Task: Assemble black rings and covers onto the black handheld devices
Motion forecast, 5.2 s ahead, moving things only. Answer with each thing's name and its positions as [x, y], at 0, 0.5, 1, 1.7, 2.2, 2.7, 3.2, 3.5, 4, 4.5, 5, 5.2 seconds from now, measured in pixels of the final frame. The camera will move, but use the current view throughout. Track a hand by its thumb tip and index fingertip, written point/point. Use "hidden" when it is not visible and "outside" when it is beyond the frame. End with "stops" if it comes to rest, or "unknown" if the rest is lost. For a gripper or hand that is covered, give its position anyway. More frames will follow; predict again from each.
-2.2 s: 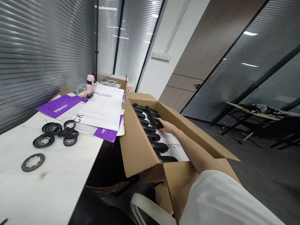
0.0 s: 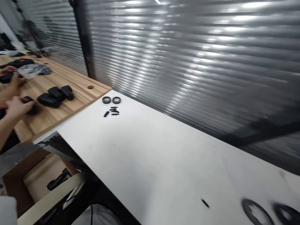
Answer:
black handheld lint remover: hidden hidden hidden [148, 149] [154, 165] [153, 160] [155, 162] [150, 162] [150, 169] [149, 175] [148, 172] [147, 170]
black plastic ring: hidden outside outside outside [181, 160] [170, 157] [171, 157] [166, 158] [175, 169] [170, 170] [171, 169] [169, 168]

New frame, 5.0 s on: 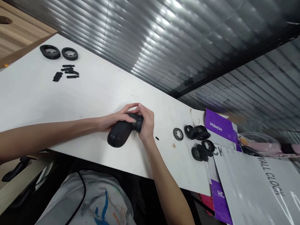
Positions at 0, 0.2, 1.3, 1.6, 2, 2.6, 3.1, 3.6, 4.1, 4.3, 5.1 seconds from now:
black handheld lint remover: [122, 131] [121, 130] [122, 127] [121, 127] [119, 125] [122, 115] [122, 116] [130, 107] stops
black plastic ring: [140, 123] [138, 122] [137, 120] [137, 120] [134, 119] [137, 109] [135, 110] [147, 104] [145, 106] stops
left hand: [136, 120]/[140, 105] [135, 119]/[140, 105] [136, 112]/[135, 101] [135, 112]/[136, 102] [135, 109]/[135, 106] [135, 117]/[132, 98] [131, 119]/[134, 101] [129, 121]/[132, 104] [129, 119]/[131, 108] [129, 120]/[132, 106] [131, 121]/[133, 105]
right hand: [138, 103]/[130, 115] [138, 107]/[132, 116] [134, 103]/[128, 112] [133, 106]/[130, 114] [131, 105]/[129, 114] [137, 106]/[133, 111] [135, 112]/[132, 104] [146, 104]/[145, 100] [146, 103]/[142, 103] [146, 103]/[142, 104] [147, 102]/[144, 107]

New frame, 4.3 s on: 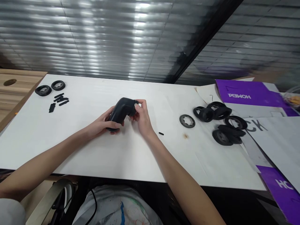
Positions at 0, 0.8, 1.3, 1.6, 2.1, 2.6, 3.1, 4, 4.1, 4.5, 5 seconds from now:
black handheld lint remover: [121, 112] [122, 113] [113, 109] [110, 103] [109, 104] [129, 100] [130, 101] [133, 97] [133, 97] [125, 94] [130, 97]
black plastic ring: [136, 106] [136, 106] [125, 101] [111, 92] [105, 97] [121, 97] [121, 99] [121, 93] [121, 92] [112, 88] [119, 90]
translucent dark lint cover: hidden hidden hidden [115, 113] [119, 110] [139, 101] [139, 103] [148, 99] [148, 98] [156, 96] [153, 97]
left hand: [122, 125]/[124, 110] [123, 125]/[125, 109] [115, 114]/[117, 109] [112, 108]/[111, 103] [115, 114]/[117, 102] [135, 110]/[130, 96] [134, 111]/[126, 96] [133, 103]/[131, 90] [132, 102]/[131, 88] [121, 93]/[125, 87] [130, 96]/[129, 84]
right hand: [134, 102]/[134, 105] [134, 101]/[136, 106] [123, 106]/[125, 103] [119, 107]/[118, 107] [113, 110]/[113, 111] [135, 95]/[136, 100] [133, 96]/[138, 103] [147, 90]/[146, 97] [148, 90]/[146, 98] [162, 87]/[150, 99] [158, 86]/[152, 99]

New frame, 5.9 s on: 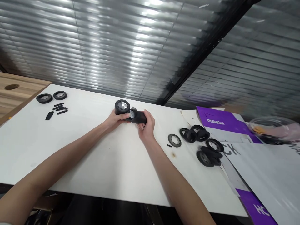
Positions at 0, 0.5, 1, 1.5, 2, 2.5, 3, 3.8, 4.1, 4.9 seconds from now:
black handheld lint remover: [129, 113] [128, 112] [129, 114] [130, 115] [129, 116] [126, 113] [125, 113] [122, 116] [122, 118] [127, 113]
black plastic ring: [122, 106] [121, 106] [122, 108] [122, 111] [122, 110] [119, 104] [119, 106] [112, 110] [113, 111] [120, 104]
translucent dark lint cover: [139, 117] [137, 117] [140, 118] [141, 118] [137, 118] [133, 115] [132, 114] [129, 116] [129, 118] [135, 113]
left hand: [132, 115]/[130, 110] [129, 113]/[130, 109] [117, 98]/[130, 108] [119, 105]/[131, 106] [120, 103]/[132, 106] [109, 96]/[128, 108] [111, 94]/[127, 108] [112, 101]/[123, 107] [114, 102]/[123, 105] [113, 97]/[127, 105]
right hand: [145, 108]/[142, 115] [145, 107]/[141, 117] [152, 106]/[141, 115] [152, 107]/[142, 115] [138, 110]/[138, 113] [140, 111]/[132, 108] [137, 111]/[132, 111] [136, 113]/[133, 113] [135, 116]/[133, 115] [133, 114]/[135, 113]

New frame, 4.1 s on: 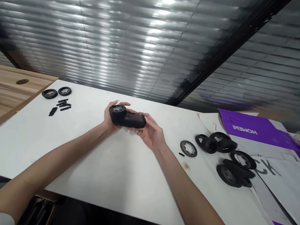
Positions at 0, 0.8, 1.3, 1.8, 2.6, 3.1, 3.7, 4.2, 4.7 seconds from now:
black handheld lint remover: [127, 117] [133, 113] [132, 112] [132, 113] [129, 110] [130, 111] stops
black plastic ring: [118, 109] [125, 102] [124, 100] hidden hidden hidden hidden hidden hidden
translucent dark lint cover: [135, 119] [142, 113] hidden hidden hidden hidden hidden hidden hidden
left hand: [119, 100]/[129, 104] [118, 94]/[134, 104] [116, 95]/[131, 103] [118, 93]/[129, 106] [112, 95]/[122, 103] [113, 95]/[123, 103] [115, 94]/[126, 103] [117, 97]/[128, 104] [116, 97]/[127, 104]
right hand: [142, 117]/[139, 115] [140, 114]/[142, 114] [137, 114]/[141, 119] [134, 116]/[141, 121] [140, 113]/[143, 111] [140, 113]/[143, 111] [135, 115]/[139, 114] [136, 115]/[140, 114] [136, 116]/[139, 109]

